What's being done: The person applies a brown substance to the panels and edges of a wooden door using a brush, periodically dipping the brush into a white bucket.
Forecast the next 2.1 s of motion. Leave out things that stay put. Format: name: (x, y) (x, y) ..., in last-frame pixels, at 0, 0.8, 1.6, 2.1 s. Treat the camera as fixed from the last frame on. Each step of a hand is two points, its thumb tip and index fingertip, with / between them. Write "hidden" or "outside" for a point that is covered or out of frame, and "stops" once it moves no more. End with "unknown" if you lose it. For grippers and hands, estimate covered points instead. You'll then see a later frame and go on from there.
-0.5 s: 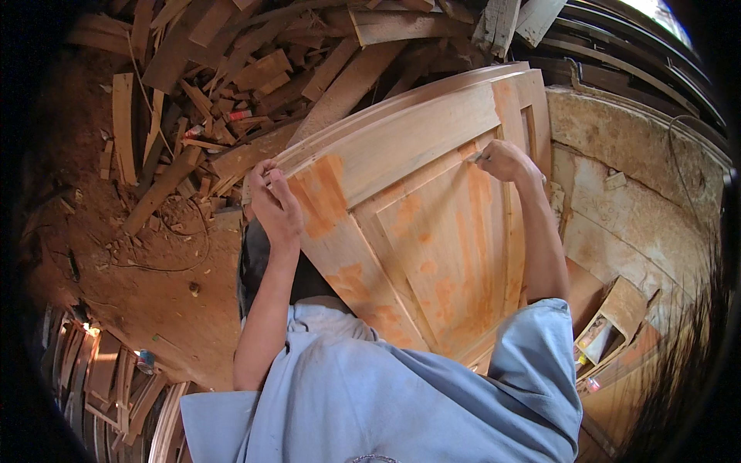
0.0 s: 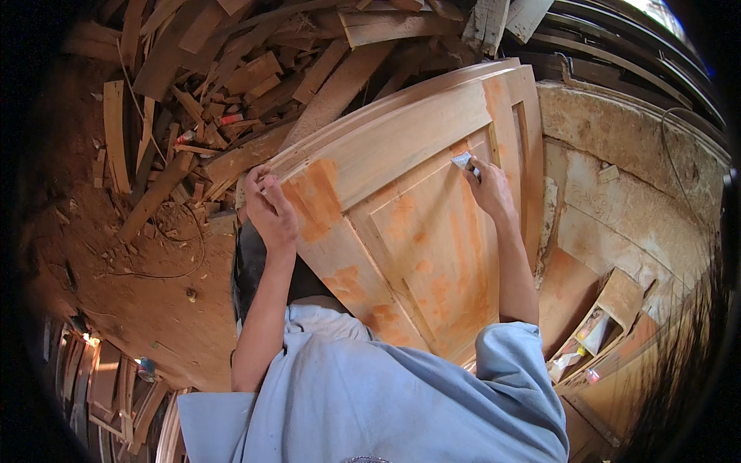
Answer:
left hand: (270, 176)/(264, 168) (263, 175)/(260, 169) (257, 175)/(256, 167) (256, 168)/(255, 173)

